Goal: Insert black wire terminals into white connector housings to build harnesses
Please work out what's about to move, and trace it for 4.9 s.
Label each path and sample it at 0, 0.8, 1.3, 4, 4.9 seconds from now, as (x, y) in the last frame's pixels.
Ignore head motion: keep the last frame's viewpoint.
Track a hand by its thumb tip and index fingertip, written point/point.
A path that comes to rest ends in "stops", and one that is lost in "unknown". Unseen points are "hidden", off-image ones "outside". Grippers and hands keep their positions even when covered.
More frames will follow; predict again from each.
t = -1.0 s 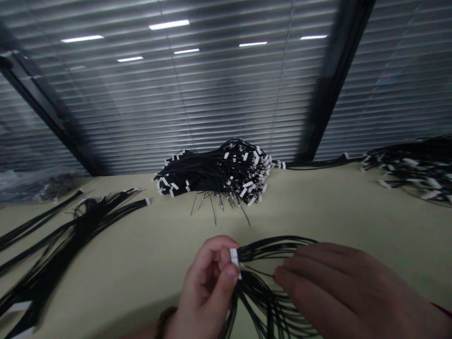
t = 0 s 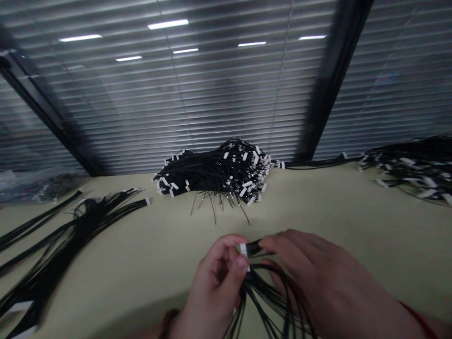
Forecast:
looped black wire harness with white connector: (254, 276) (247, 268) (244, 272) (242, 260) (249, 272)
left hand: (248, 254)/(248, 247) (243, 247)/(241, 238) (235, 247)/(236, 237) (232, 239)/(230, 229) (242, 252)/(241, 240)
right hand: (276, 260)/(266, 263) (259, 275)/(260, 295) (376, 207)/(353, 222) (289, 299)/(284, 318) (264, 289)/(259, 315)

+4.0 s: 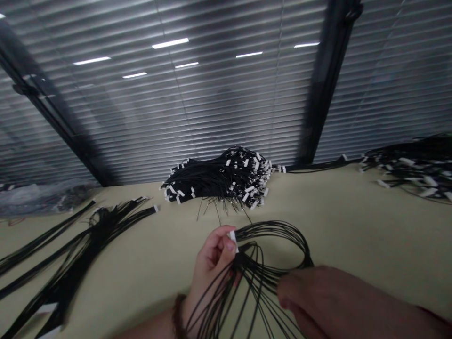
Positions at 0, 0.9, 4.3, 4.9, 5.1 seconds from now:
looped black wire harness with white connector: (246, 261) (253, 271) (267, 295) (258, 278) (259, 279)
left hand: (237, 241)/(235, 232) (246, 252)/(244, 242) (260, 277)/(264, 270) (249, 258)/(251, 249) (251, 260)/(253, 253)
right hand: (292, 297)/(289, 316) (268, 288)/(264, 312) (284, 301)/(277, 301) (281, 301)/(274, 316) (269, 297)/(258, 304)

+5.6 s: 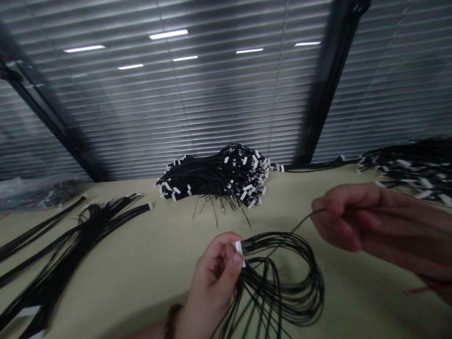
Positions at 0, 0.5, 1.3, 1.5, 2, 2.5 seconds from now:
looped black wire harness with white connector: (252, 273) (257, 280) (260, 292) (262, 293) (262, 289) (247, 268)
left hand: (243, 252)/(243, 243) (245, 263)/(247, 253) (247, 271)/(252, 262) (251, 277)/(256, 268) (252, 267)/(253, 260) (237, 246)/(236, 236)

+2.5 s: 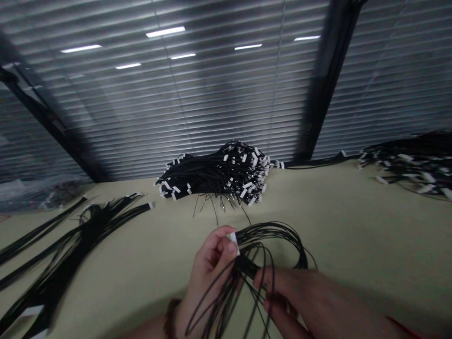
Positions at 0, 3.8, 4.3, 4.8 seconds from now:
looped black wire harness with white connector: (247, 265) (269, 299) (255, 275) (254, 274)
left hand: (237, 243)/(236, 234) (261, 281)/(265, 278) (246, 254)/(245, 244) (249, 250)/(248, 245)

